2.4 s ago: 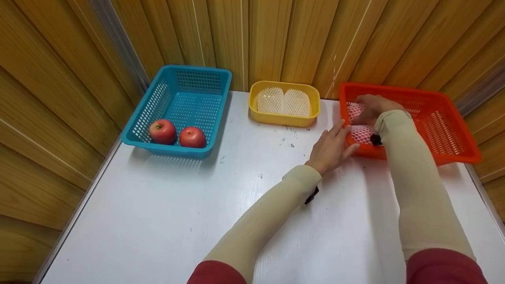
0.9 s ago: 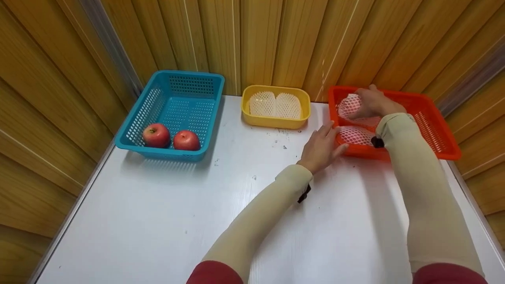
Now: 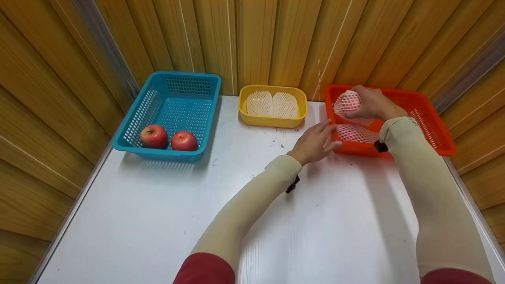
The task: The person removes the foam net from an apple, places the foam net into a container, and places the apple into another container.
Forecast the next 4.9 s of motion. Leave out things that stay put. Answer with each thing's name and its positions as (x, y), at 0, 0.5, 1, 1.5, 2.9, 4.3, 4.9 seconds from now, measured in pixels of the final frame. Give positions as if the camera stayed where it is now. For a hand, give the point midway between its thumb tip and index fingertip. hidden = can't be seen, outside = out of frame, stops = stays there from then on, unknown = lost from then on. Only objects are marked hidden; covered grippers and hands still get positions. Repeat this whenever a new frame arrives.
red apple: (350, 103) (349, 104) (348, 107) (349, 106) (349, 101) (326, 103) (309, 114)
white foam net: (347, 103) (346, 105) (346, 107) (347, 107) (347, 101) (324, 103) (306, 115)
left hand: (344, 137) (331, 132) (314, 127) (294, 125) (257, 128) (252, 129) (252, 129)
right hand: (351, 107) (350, 109) (349, 110) (351, 110) (349, 103) (326, 108) (309, 116)

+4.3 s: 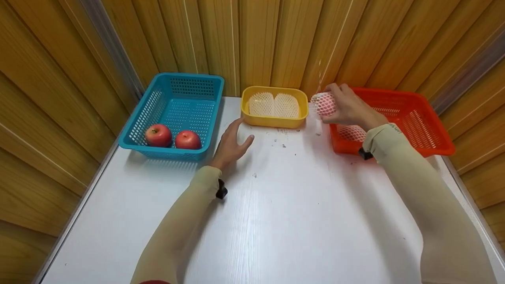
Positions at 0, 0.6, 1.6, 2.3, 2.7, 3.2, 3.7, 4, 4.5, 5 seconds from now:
red apple: (327, 104) (309, 114) (293, 126) (284, 131) (278, 133) (272, 134) (267, 135) stops
white foam net: (324, 104) (306, 115) (290, 127) (281, 131) (276, 133) (271, 135) (265, 136) stops
left hand: (254, 129) (254, 129) (253, 129) (253, 129) (252, 131) (253, 131) (251, 133) (253, 136) (256, 138) (257, 139)
right hand: (326, 109) (310, 116) (293, 129) (283, 133) (280, 134) (273, 137) (268, 138) stops

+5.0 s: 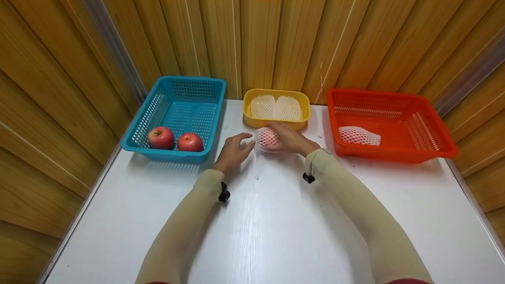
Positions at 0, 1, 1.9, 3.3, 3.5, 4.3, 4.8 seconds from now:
white foam net: (267, 139) (267, 140) (274, 139) stops
left hand: (258, 141) (257, 142) (266, 142) (278, 140) (278, 141) stops
right hand: (268, 140) (270, 141) (279, 140) (295, 146) (295, 144) (287, 140) (283, 140)

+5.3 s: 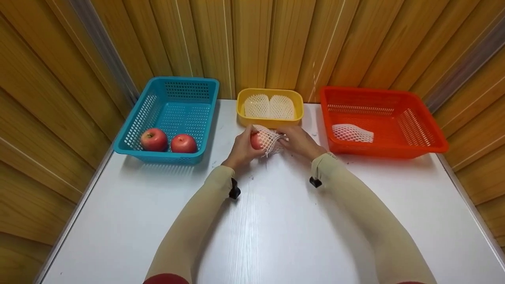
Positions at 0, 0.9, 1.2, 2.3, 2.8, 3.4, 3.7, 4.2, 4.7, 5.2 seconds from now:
red apple: (260, 140) (251, 142) stops
white foam net: (269, 139) (271, 138) (272, 137) (276, 134) (279, 118) (281, 104) (280, 97) (284, 94) (282, 97) (283, 102)
left hand: (268, 143) (259, 144) stops
right hand: (280, 142) (286, 136) (288, 134) (291, 127) (291, 114) (294, 107) (294, 101) (294, 98) (290, 101) (291, 108)

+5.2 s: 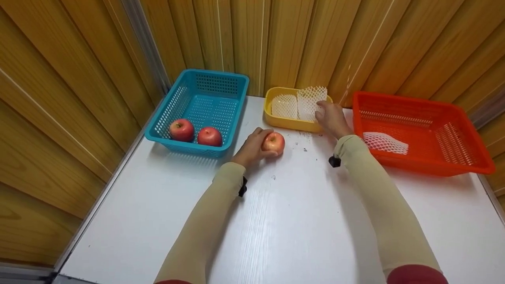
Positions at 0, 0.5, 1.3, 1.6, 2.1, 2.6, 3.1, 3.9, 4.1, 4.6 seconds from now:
red apple: (273, 143) (273, 143) (274, 143) (274, 143) (274, 143) (274, 143) (275, 144) (271, 137) (270, 133) (267, 122)
left hand: (280, 144) (280, 144) (280, 144) (280, 144) (280, 144) (281, 145) (285, 146) (284, 137) (281, 138) (277, 127)
right hand: (320, 110) (316, 114) (305, 117) (305, 122) (304, 123) (306, 123) (308, 121) unknown

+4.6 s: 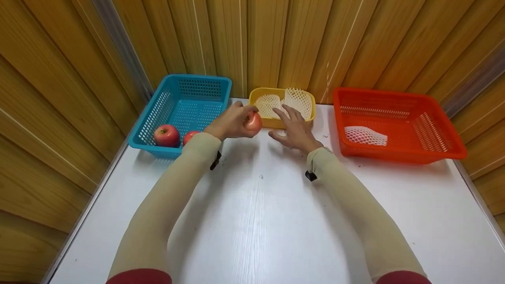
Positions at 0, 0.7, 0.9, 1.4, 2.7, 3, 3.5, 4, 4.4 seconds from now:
red apple: (251, 122) (230, 106) (223, 102) (209, 98) (187, 103) (189, 104) (197, 109) (203, 117) (205, 119)
left hand: (261, 127) (241, 111) (233, 106) (219, 100) (197, 104) (198, 106) (205, 113) (210, 118) (211, 123)
right hand: (275, 123) (261, 125) (257, 126) (248, 126) (216, 133) stops

